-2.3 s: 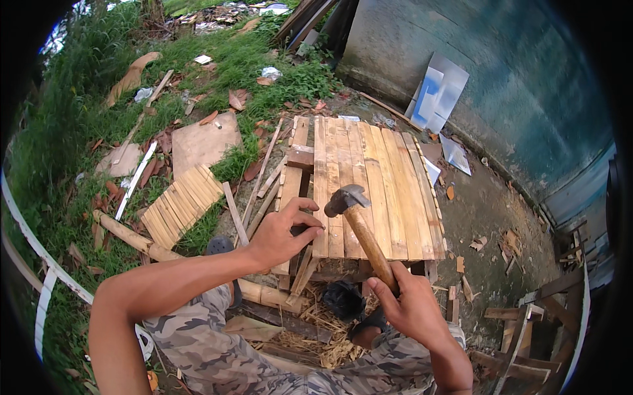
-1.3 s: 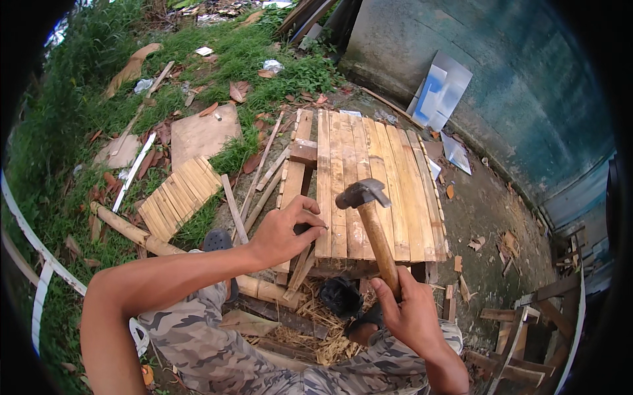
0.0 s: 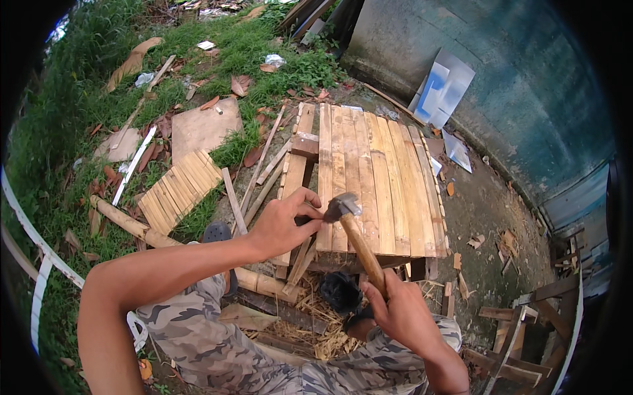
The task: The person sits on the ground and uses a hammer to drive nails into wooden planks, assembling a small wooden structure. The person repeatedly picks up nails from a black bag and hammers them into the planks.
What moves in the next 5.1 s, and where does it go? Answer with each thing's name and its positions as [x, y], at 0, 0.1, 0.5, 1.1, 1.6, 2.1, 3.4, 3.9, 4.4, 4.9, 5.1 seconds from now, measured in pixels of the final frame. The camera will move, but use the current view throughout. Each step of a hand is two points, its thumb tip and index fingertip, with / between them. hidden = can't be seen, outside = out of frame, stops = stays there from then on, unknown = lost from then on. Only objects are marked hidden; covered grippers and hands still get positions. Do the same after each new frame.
claw hammer with wooden handle: [358, 239] [375, 228] [359, 237] [398, 231] [386, 234] [371, 241] [364, 243] [379, 218] [427, 203] [383, 264] [359, 302]
left hand: [323, 224]/[313, 206] [323, 224]/[313, 206] [323, 225]/[312, 209] [319, 209]/[318, 194] [325, 144]/[305, 136] [341, 152]/[310, 132] [345, 157]/[314, 139] [346, 152]/[315, 134] unknown
right hand: [370, 283]/[383, 284] [372, 281]/[384, 283] [364, 288]/[378, 287] [387, 286]/[397, 291] [377, 279]/[382, 284] [367, 291]/[373, 290] [375, 287]/[388, 288] [385, 280]/[399, 281] [389, 271]/[396, 272] [380, 304]/[389, 304] [374, 327]/[385, 323]

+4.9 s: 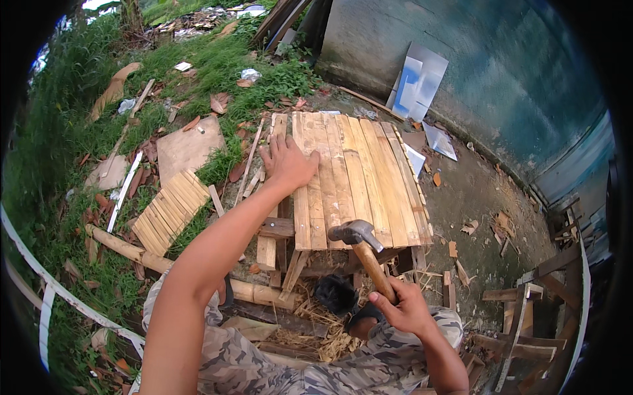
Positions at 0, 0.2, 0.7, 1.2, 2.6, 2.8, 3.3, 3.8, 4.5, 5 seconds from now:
claw hammer with wooden handle: [367, 259] [350, 299] [378, 307] [382, 322] [354, 294] [352, 297] [362, 300] [358, 298] [353, 299] [356, 304]
black plastic bag of nails: [335, 293] [335, 293] [335, 293] [335, 293] [335, 293] [333, 295] [328, 300] stops
left hand: [315, 152]/[285, 135] [317, 147]/[301, 129] [305, 332]/[302, 326] [332, 297]/[330, 293] [322, 294]/[324, 279] [320, 294]/[323, 283] [309, 288]/[312, 287] [308, 280]/[308, 281] [315, 306]/[322, 296] [311, 308]/[309, 303]
right hand: [368, 298]/[379, 297] [369, 323]/[380, 317] [395, 329]/[401, 326] [392, 344]/[402, 341] [334, 298]/[339, 304] [333, 299]/[337, 306] [345, 304]/[347, 305] [342, 302]/[343, 303] [332, 299]/[335, 308] [337, 305]/[339, 309]

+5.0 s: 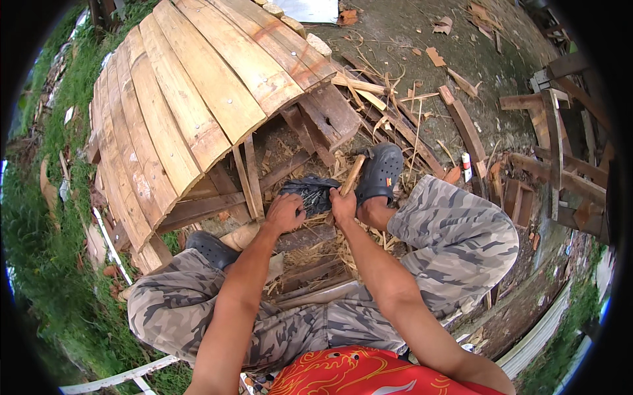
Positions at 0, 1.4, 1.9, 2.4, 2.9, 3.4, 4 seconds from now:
left hand: [302, 213]/[298, 209] [321, 208]/[318, 197] [292, 192]/[293, 185] [297, 196]/[299, 188] [306, 199]/[312, 193] [305, 208]/[312, 200] [298, 207]/[298, 191]

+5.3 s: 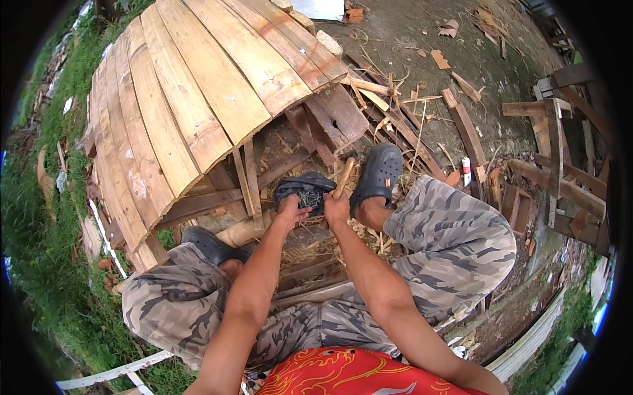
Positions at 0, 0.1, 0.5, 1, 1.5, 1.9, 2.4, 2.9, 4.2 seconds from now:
claw hammer with wooden handle: [344, 177] [343, 177] [344, 173] [346, 174] [340, 182] [359, 177] [346, 171] [354, 168] [357, 161]
black plastic bag of nails: [306, 195] [305, 194] [306, 190] [308, 189] [306, 193] [312, 190] [309, 190] [311, 188] [314, 184]
left hand: [297, 198]/[299, 200] [295, 197]/[298, 199] [296, 187]/[305, 193] [296, 191]/[295, 185] [301, 210]/[295, 199] [304, 198]/[300, 191] [294, 192]/[283, 176] [290, 189]/[285, 172] [303, 194]/[309, 184]
right hand: [326, 194]/[332, 195] [325, 195]/[331, 196] [325, 190]/[330, 191] [326, 193]/[333, 193] [328, 207]/[335, 202] [336, 193]/[347, 194] [328, 190]/[333, 189] [338, 187]/[341, 185] [338, 180]/[344, 178]

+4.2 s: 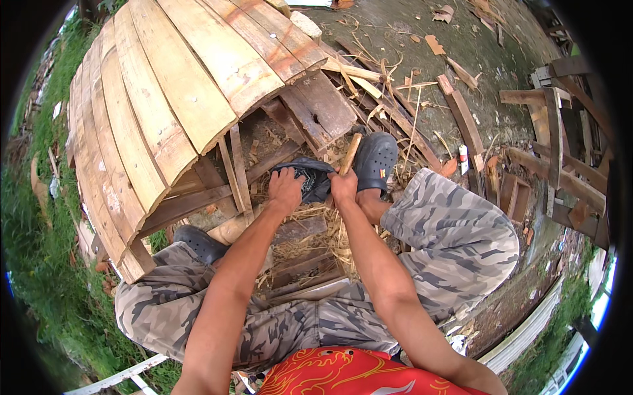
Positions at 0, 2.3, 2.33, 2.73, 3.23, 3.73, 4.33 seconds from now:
claw hammer with wooden handle: [350, 154] [345, 175] stops
left hand: [295, 190]/[301, 180] [298, 195]/[300, 188] [298, 195]/[300, 189] [301, 193]/[300, 188] [306, 190]/[302, 187] [309, 191]/[306, 186] [318, 192]/[316, 193]
right hand: [331, 175]/[337, 172] [331, 197]/[335, 193] [331, 197]/[335, 193] [332, 195]/[336, 192] [333, 197]/[337, 193] stops

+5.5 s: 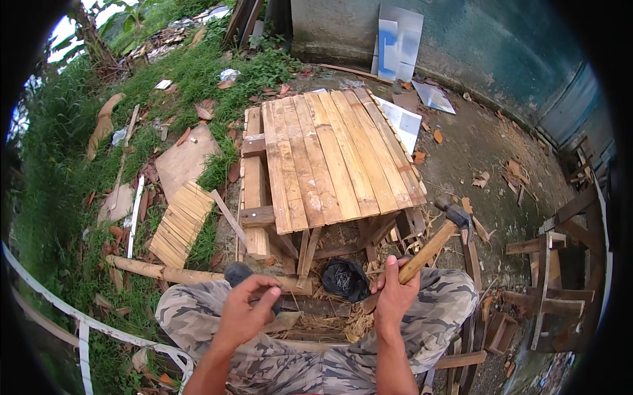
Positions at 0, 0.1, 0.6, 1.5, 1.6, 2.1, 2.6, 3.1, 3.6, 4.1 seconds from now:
claw hammer with wooden handle: [431, 248] [424, 226] [408, 189] [406, 200] [408, 201] [367, 158] [286, 120] [289, 120] [288, 102] [282, 101]
small metal nail: [281, 291] [244, 239] [264, 139] [273, 128] [273, 129] stops
left hand: [287, 292]/[287, 288] [243, 243]/[244, 239] [261, 139]/[259, 138] [270, 130]/[268, 130] [269, 130]/[267, 130] [272, 133]/[269, 131] [277, 133]/[274, 130] [277, 133]/[276, 130] [275, 136]/[272, 128] [283, 153]/[263, 128]
right hand: [395, 256]/[398, 265] [392, 250]/[396, 255] [387, 220]/[392, 228] [382, 234]/[387, 243] [383, 236]/[388, 244] [364, 203]/[371, 202] [295, 145]/[310, 143] [298, 151]/[312, 149] [294, 129]/[310, 127] [293, 130]/[307, 131]

